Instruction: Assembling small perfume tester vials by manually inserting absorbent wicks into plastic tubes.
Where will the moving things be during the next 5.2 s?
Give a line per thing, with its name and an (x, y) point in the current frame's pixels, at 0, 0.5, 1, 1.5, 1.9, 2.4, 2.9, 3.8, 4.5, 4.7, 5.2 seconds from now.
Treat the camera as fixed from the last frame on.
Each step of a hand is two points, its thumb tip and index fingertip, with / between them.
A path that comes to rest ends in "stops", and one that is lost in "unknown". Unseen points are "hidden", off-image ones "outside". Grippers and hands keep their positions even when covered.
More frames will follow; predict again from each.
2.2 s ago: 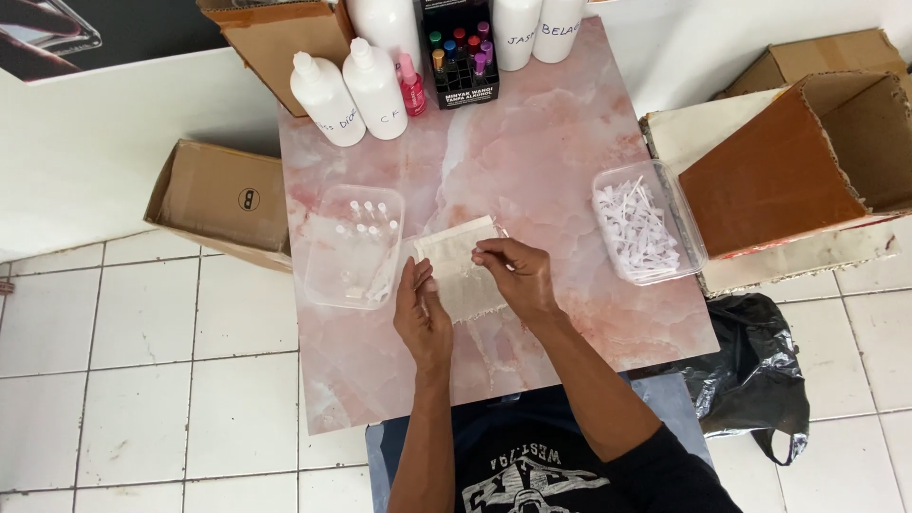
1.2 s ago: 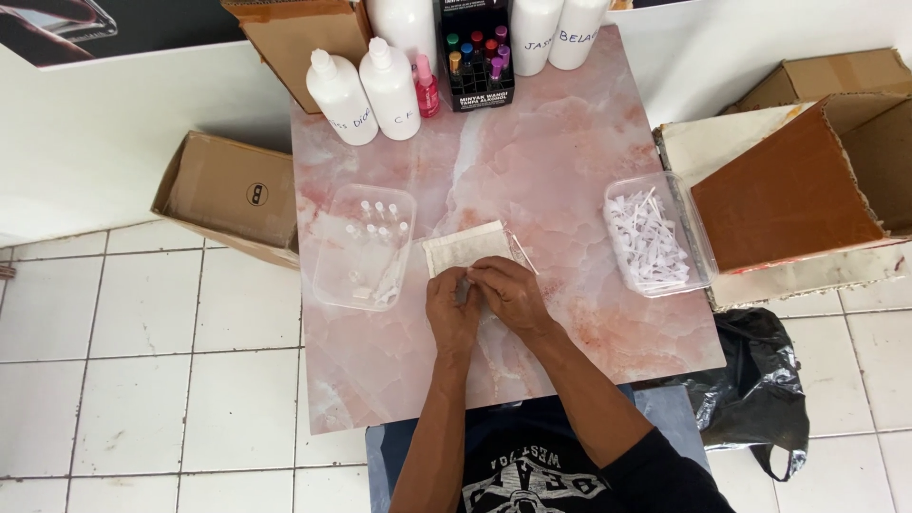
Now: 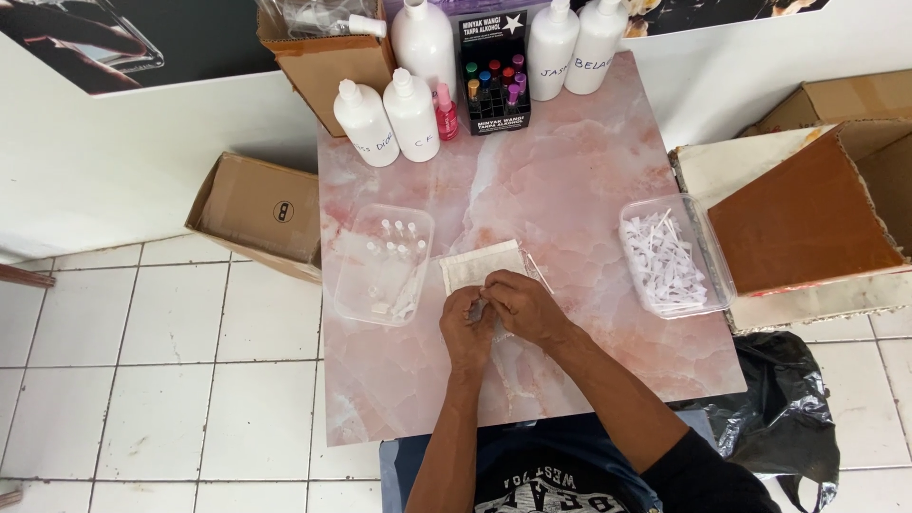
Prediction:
small clear tester vial: (482, 295) (483, 294) (485, 294) (470, 255) (395, 256) (401, 260) (403, 259) (404, 249) (405, 252) (406, 254) (392, 255)
left hand: (496, 301)/(487, 291) (494, 302)/(486, 289) (489, 306)/(470, 281) (437, 316)/(435, 300) (360, 274)/(362, 265) (394, 274)/(395, 269) (404, 264)/(409, 254) (404, 287)/(404, 272) (411, 291)/(412, 279) (413, 287)/(411, 276) (392, 266)/(391, 261)
right hand: (487, 294)/(488, 303) (487, 294)/(487, 300) (492, 295)/(487, 287) (461, 262)/(458, 249) (403, 259)/(397, 254) (408, 259)/(407, 255) (416, 258)/(412, 256) (408, 247)/(407, 250) (409, 248)/(405, 252) (410, 252)/(406, 254) (399, 282)/(391, 261)

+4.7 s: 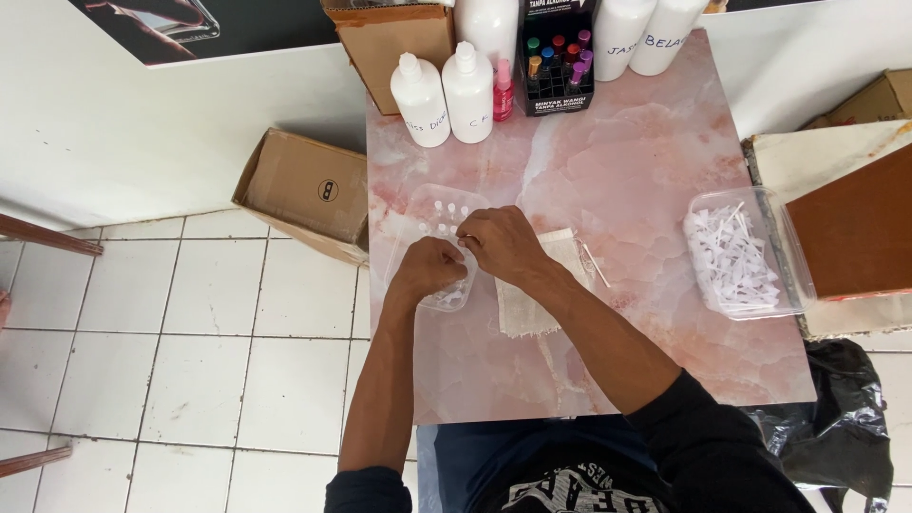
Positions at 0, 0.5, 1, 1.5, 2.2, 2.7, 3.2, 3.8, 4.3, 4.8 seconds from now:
small clear tester vial: hidden hidden hidden hidden hidden hidden (423, 256) (564, 235) outside hidden
left hand: (463, 274)/(460, 264) (449, 253)/(446, 247) (428, 274)/(431, 252) (436, 293)/(437, 276) (439, 298)/(432, 291) (432, 286)/(436, 276) (431, 265)/(426, 244) (570, 243)/(557, 218) outside outside
right hand: (466, 239)/(461, 241) (456, 270)/(448, 248) (461, 265)/(447, 247) (467, 262)/(450, 258) (464, 258)/(455, 264) (461, 265)/(446, 268) (451, 259)/(448, 258) (593, 251)/(573, 221) outside outside

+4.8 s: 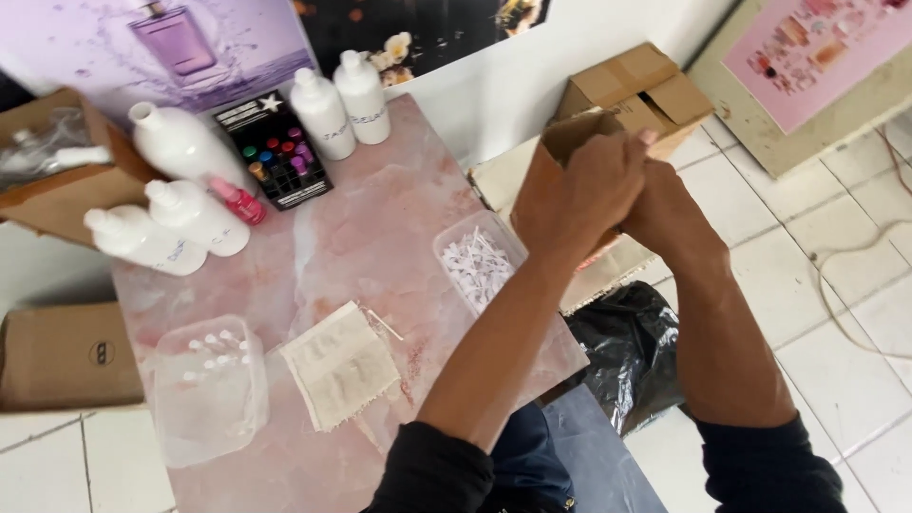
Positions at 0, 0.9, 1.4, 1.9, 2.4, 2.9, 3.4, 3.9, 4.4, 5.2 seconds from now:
white cotton swab: (386, 325) (386, 325) (386, 325) (386, 325) (386, 325) (386, 325) (386, 316) (403, 312) stops
small clear tester vial: hidden hidden hidden hidden (457, 283) (336, 383) (328, 375) (326, 377) (320, 392) hidden
left hand: (652, 136)/(640, 174) (629, 155)/(620, 166) (632, 145)/(615, 162) (650, 114)/(651, 115) (443, 284)/(440, 250) (337, 389)/(333, 365) (338, 368)/(330, 358) (331, 375)/(318, 367) (327, 394)/(312, 387) (341, 371)/(328, 363)
right hand: (610, 182)/(608, 172) (594, 168)/(601, 157) (593, 171)/(604, 160) (629, 163)/(644, 148) (449, 285)/(442, 266) (356, 386)/(331, 377) (396, 321)/(394, 318) (347, 378)/(336, 376) (350, 361)/(349, 365) (343, 360)/(339, 365)

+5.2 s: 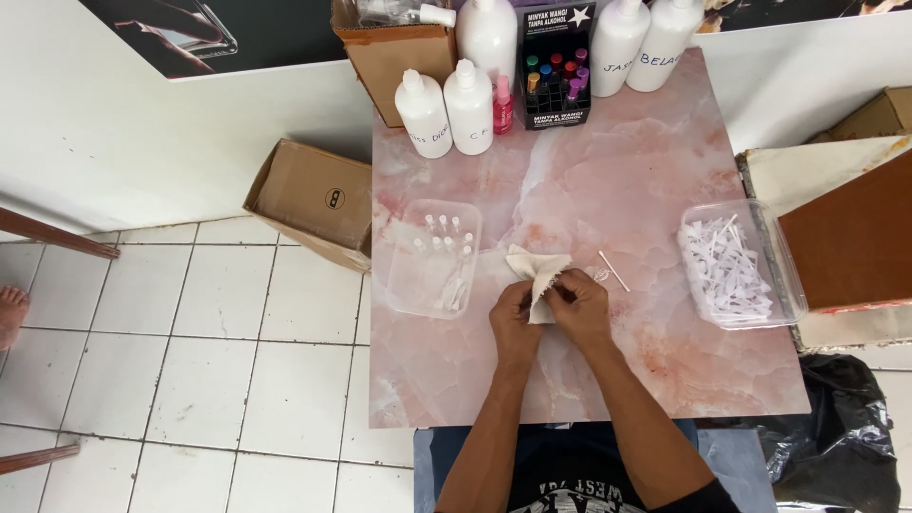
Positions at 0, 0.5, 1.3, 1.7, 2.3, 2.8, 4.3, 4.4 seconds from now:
small clear tester vial: hidden hidden (527, 294) (533, 300) (539, 295) hidden (546, 290) (542, 293)
left hand: (550, 298)/(543, 285) (546, 296)/(540, 285) (527, 294)/(528, 275) (537, 305)/(540, 283) (545, 298)/(539, 281) (541, 299)/(547, 281) (553, 294)/(547, 273) (553, 295)/(540, 273)
right hand: (547, 290)/(543, 291) (554, 294)/(548, 298) (575, 285)/(563, 281) (551, 283)/(544, 289) (562, 294)/(554, 286) (557, 295)/(552, 295) (551, 285)/(550, 288) (562, 280)/(557, 284)

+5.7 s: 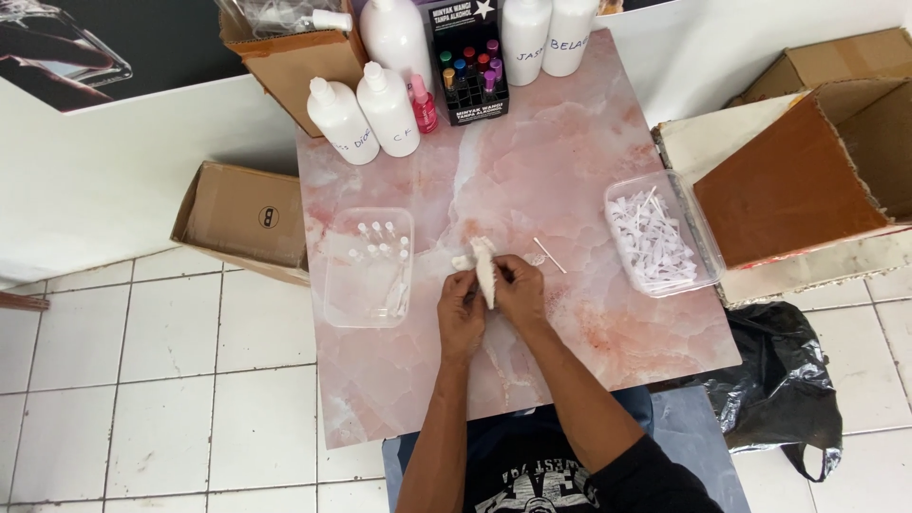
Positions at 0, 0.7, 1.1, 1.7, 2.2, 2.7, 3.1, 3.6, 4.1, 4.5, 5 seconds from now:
cream cloth: (483, 269) (503, 279) (495, 281) (496, 282) (494, 284) (491, 276) (493, 281) (492, 275) (492, 277) (504, 284) (490, 288)
left hand: (483, 290)/(483, 268) (469, 285)/(464, 268) (479, 288)/(473, 270) (477, 287)/(475, 278) (467, 282)/(476, 283) (476, 288)/(475, 275) (483, 290)/(470, 274) (479, 294)/(474, 275) (487, 283)/(473, 275) (475, 279)/(466, 265) (476, 282)/(463, 269)
right hand: (492, 266)/(486, 264) (510, 286)/(507, 277) (490, 288)/(486, 285) (489, 295)/(480, 294) (481, 292)/(480, 295) (484, 289)/(478, 281) (491, 287)/(484, 286) (486, 280)/(482, 283) (491, 282)/(480, 288) (513, 277)/(504, 273) (497, 274)/(498, 279)

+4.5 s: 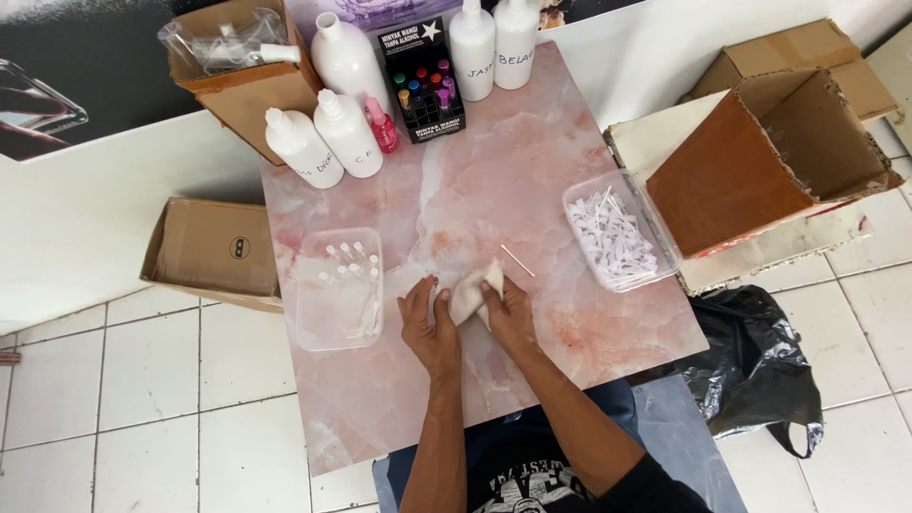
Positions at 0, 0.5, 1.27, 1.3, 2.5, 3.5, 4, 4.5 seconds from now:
cream cloth: (476, 292) (462, 298) (466, 309) (466, 308) (459, 295) (447, 293) (459, 317) (459, 308)
left hand: (445, 290)/(435, 277) (445, 293)/(431, 282) (450, 309)/(455, 292) (450, 308)/(452, 291) (460, 303)/(454, 290) (449, 302)/(445, 287) (445, 291)/(449, 307) (444, 283)/(447, 312)
right hand: (483, 285)/(475, 282) (468, 284)/(470, 288) (460, 291)/(455, 287) (461, 290)/(455, 286) (457, 288)/(450, 288) (453, 310)/(445, 287) (457, 302)/(445, 300) (454, 313)/(448, 290)

